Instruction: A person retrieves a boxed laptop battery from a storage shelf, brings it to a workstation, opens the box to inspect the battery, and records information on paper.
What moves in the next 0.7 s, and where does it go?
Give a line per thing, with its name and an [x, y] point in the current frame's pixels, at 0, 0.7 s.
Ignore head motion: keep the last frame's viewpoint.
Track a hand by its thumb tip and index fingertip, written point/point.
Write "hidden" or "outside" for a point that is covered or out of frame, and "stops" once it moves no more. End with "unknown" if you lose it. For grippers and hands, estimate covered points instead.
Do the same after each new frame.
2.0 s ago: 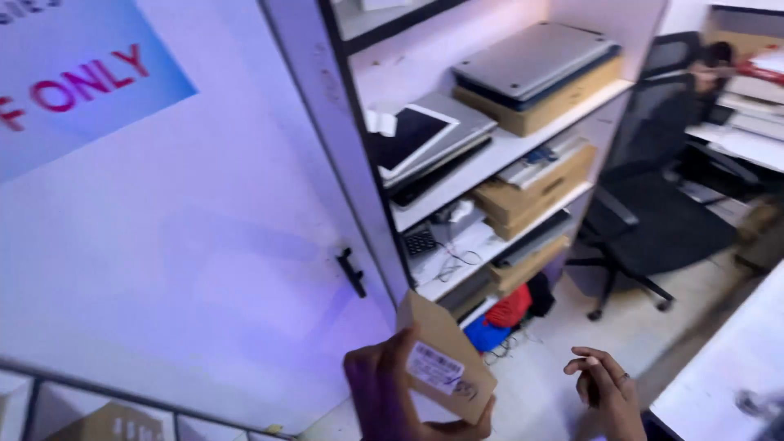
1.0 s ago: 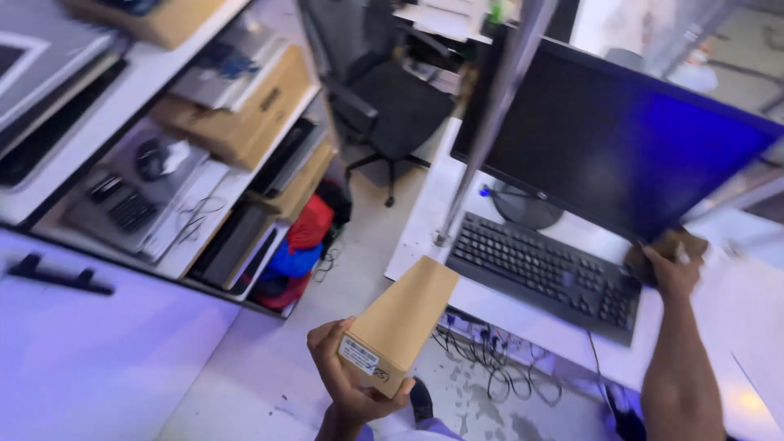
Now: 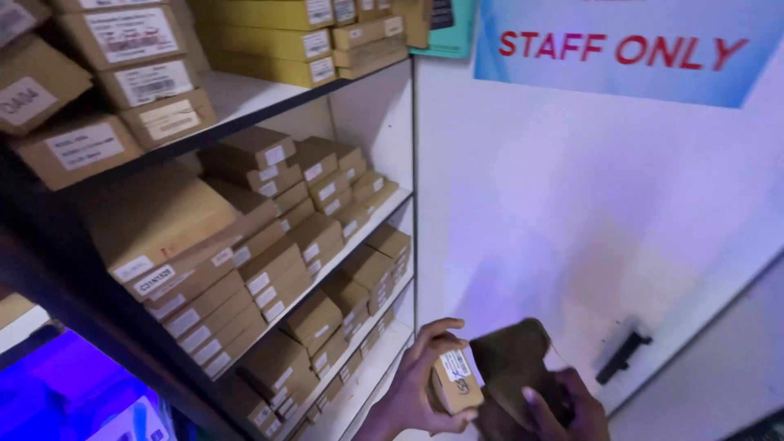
small cardboard box with barcode label and circled number: [456, 377] [430, 321]
brown cleaning cloth: [514, 374] [399, 287]
left hand: [472, 416]/[468, 344] [457, 333]/[436, 281]
right hand: [527, 391]/[544, 393] [420, 290]/[398, 266]

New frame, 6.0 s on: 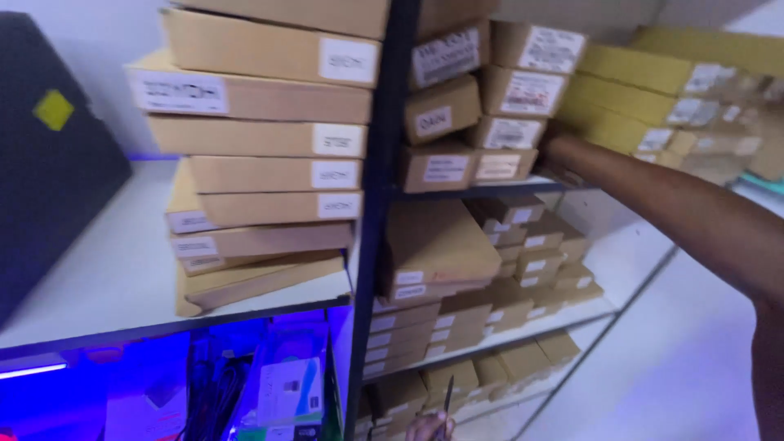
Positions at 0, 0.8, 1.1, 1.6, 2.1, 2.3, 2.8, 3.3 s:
small cardboard box with barcode label and circled number: hidden [467, 437] outside outside outside outside outside outside
brown cleaning cloth: [557, 162] [650, 361] outside outside outside outside outside outside
slim silver pen: [447, 399] [455, 391] [515, 404] outside outside outside [606, 430] outside
left hand: [454, 420]/[447, 410] [461, 406]/[453, 389] outside/[525, 400] outside outside outside outside/[610, 437] outside
right hand: [455, 136]/[459, 110] [610, 350]/[621, 347] outside outside unknown

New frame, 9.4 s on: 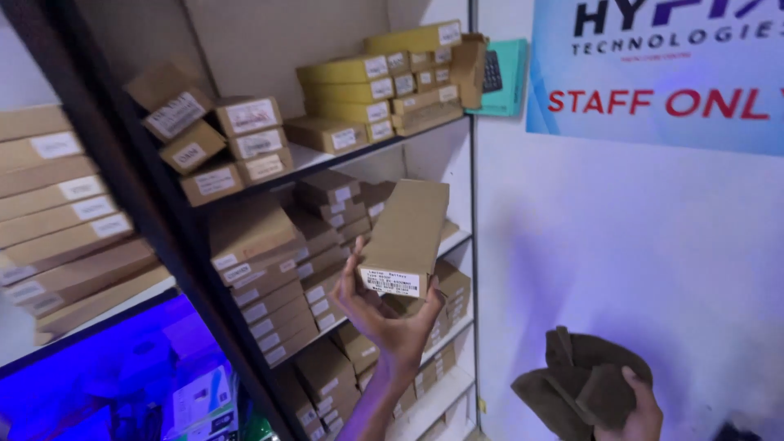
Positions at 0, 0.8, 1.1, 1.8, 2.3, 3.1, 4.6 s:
long cardboard laptop battery box: [405, 235] outside outside outside outside outside hidden
brown cleaning cloth: [578, 386] outside outside outside outside outside hidden
left hand: [433, 279]/[351, 259] outside/[540, 415] outside outside outside outside unknown
right hand: [633, 377]/[623, 369] outside outside outside outside outside unknown

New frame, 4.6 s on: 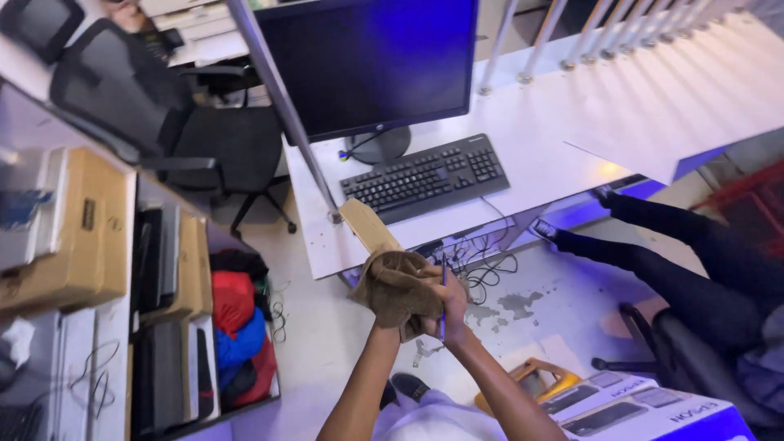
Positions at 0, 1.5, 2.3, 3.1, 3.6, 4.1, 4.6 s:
long cardboard laptop battery box: [374, 235] [538, 216] [502, 207] [538, 233] [551, 212] [534, 222] [539, 222]
brown cleaning cloth: [397, 289] [615, 152] [566, 199] [598, 143] [598, 144] [603, 137] [610, 131]
slim silver pen: [442, 298] hidden [573, 244] [579, 189] [601, 164] [596, 182] [571, 158]
left hand: [367, 253]/[389, 243] [547, 210]/[535, 214] [491, 173]/[501, 188] [539, 179]/[538, 169] [575, 173]/[568, 167] [545, 176]/[551, 169] [556, 170]/[554, 158]
right hand: [420, 301]/[421, 293] [592, 165]/[592, 169] [550, 235]/[558, 220] [564, 181]/[576, 169] [572, 159]/[581, 158] [569, 175]/[586, 160] [543, 150]/[557, 145]

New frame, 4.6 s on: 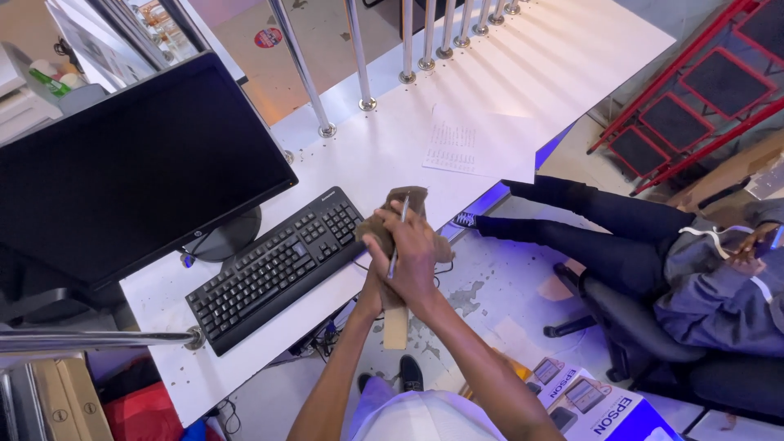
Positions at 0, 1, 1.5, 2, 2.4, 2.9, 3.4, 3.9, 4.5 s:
long cardboard laptop battery box: [396, 306] [388, 257] [391, 247] [380, 231] [372, 287] [299, 273] [387, 196] [420, 167] [423, 141]
brown cleaning cloth: [402, 233] [431, 265] [427, 270] [390, 283] [406, 234] [356, 205] [363, 187] stops
slim silver pen: [398, 238] [453, 286] [449, 268] [419, 264] [433, 215] [461, 178] [483, 148] [483, 115] [476, 133]
white paper sheet with handwriting: [480, 143] [480, 143] [480, 143] [480, 143] [480, 143] [480, 143] [475, 136] [468, 108] [468, 108]
left hand: [395, 245]/[397, 221] [361, 229]/[382, 215] [376, 237]/[351, 219] [373, 241]/[396, 236] [364, 263]/[392, 251] [267, 252]/[305, 230] [351, 184]/[372, 159] [387, 162]/[395, 145] [409, 143]/[389, 148]
right hand: [364, 239]/[379, 227] [436, 277]/[441, 287] [432, 257]/[438, 272] [400, 256]/[408, 264] [420, 202]/[429, 217] [361, 157]/[370, 174] [473, 157]/[463, 140] [459, 127]/[464, 122] [460, 148]/[457, 128]

